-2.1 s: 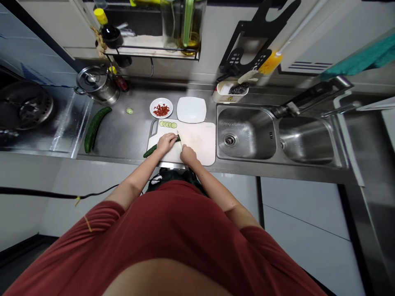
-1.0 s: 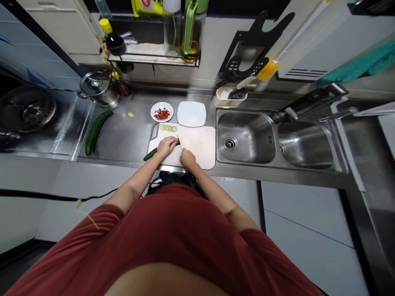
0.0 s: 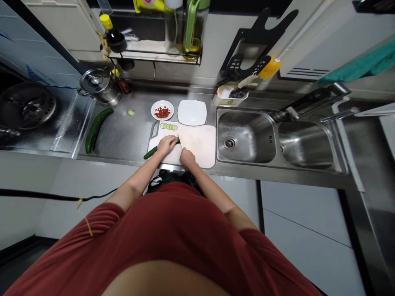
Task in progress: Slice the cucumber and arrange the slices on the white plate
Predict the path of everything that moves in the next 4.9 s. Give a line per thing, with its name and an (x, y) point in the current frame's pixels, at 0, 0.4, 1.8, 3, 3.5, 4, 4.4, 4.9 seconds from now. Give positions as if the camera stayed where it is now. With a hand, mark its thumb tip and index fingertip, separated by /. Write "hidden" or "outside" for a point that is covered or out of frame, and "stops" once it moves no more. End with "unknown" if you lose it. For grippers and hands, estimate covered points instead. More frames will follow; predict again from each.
kitchen knife with black handle: (181, 146) (181, 145) (181, 144) (180, 143) (181, 145) (180, 142) (182, 146) (192, 147)
right hand: (185, 156)/(182, 153) (184, 155)/(182, 153) (183, 155)/(182, 152) (183, 153)/(182, 150) (184, 156)/(183, 153) (182, 152)/(182, 149) (185, 157)/(184, 154) (196, 152)/(194, 147)

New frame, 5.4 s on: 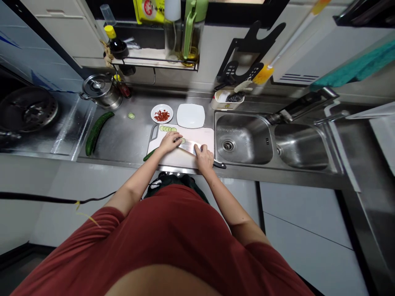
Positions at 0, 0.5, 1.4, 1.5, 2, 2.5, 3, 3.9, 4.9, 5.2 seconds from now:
kitchen knife with black handle: (194, 150) (200, 153) (199, 150) (199, 149) (199, 150) (198, 149) (195, 146) (181, 148) stops
round cucumber slice: (183, 141) (179, 136) (177, 131) stops
left hand: (181, 140)/(182, 137) (176, 136)/(176, 135) (177, 133)/(177, 132) (176, 133)/(177, 133) (176, 132)/(177, 133) (166, 133)/(166, 131) (172, 142)/(173, 141) (175, 143)/(178, 142) stops
right hand: (199, 152)/(196, 145) (204, 159)/(204, 151) (203, 157)/(202, 153) (202, 156)/(202, 153) (202, 157)/(201, 155) (200, 156)/(199, 155) (196, 154)/(195, 152) (183, 155)/(183, 155) stops

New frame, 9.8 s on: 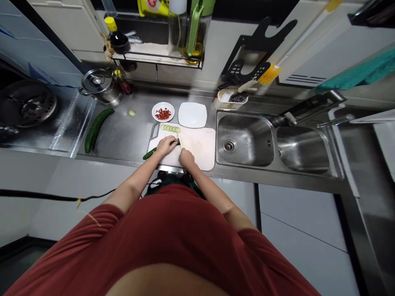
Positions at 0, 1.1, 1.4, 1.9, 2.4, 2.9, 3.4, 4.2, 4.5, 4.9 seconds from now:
kitchen knife with black handle: (180, 146) (182, 151) (181, 149) (181, 147) (181, 147) (181, 146) (182, 150) (186, 157) (191, 154) (195, 150)
right hand: (183, 156)/(182, 153) (184, 160)/(183, 158) (183, 157)/(182, 155) (183, 157)/(182, 154) (183, 157)/(182, 154) (183, 155)/(182, 152) (185, 161)/(184, 158) (190, 166)/(188, 164) (195, 163)/(194, 160) (199, 156)/(199, 151)

